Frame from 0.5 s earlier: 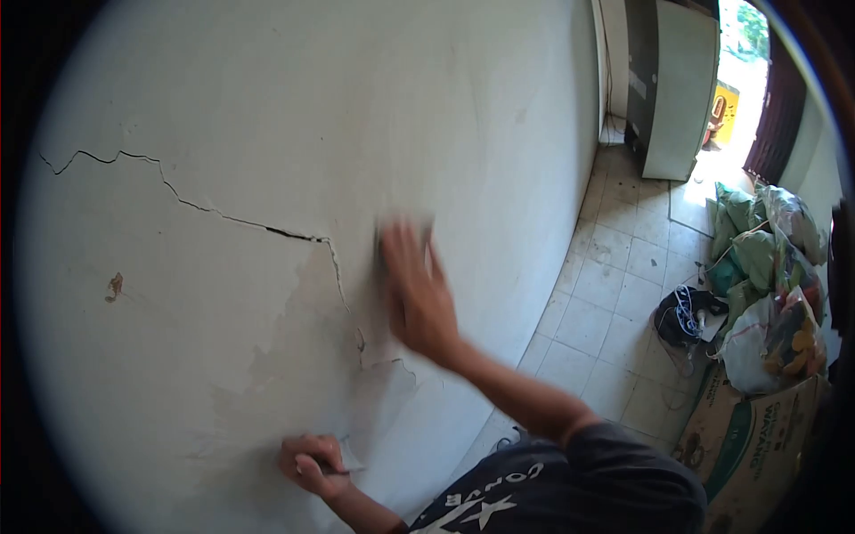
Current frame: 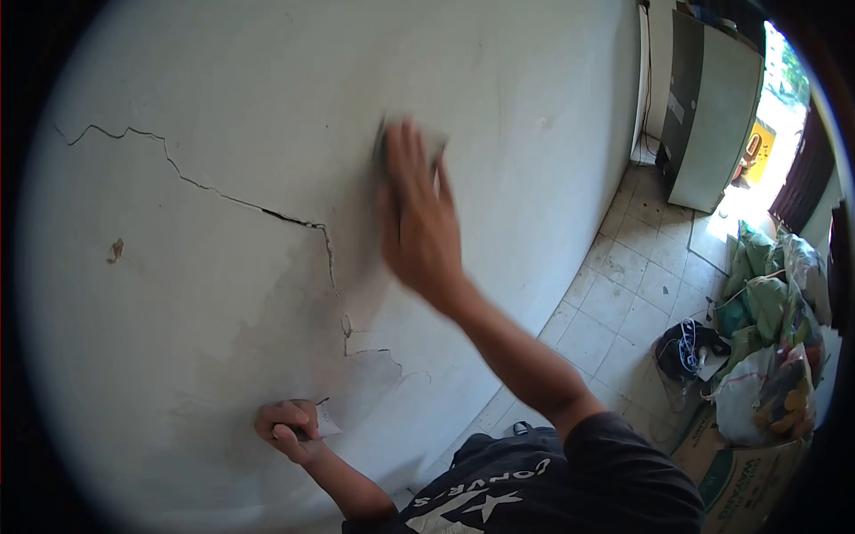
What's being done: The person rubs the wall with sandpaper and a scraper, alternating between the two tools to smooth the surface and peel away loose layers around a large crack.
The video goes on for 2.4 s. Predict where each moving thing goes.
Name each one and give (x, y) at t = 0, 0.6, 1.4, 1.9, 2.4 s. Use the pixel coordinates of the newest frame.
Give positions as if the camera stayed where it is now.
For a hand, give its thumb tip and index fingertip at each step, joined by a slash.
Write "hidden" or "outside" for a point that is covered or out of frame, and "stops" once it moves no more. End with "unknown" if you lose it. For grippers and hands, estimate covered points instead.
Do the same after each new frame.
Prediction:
gray sandpaper piece: (413, 144) (385, 189) (459, 134) (426, 175) (418, 260)
left hand: (274, 431)/(296, 418) (287, 426)/(303, 418) (295, 427)/(310, 416) (293, 427)/(311, 416) (310, 420)/(323, 407)
right hand: (385, 197)/(393, 131) (359, 241)/(365, 180) (439, 192)/(447, 135) (415, 224)/(409, 166) (412, 298)/(401, 248)

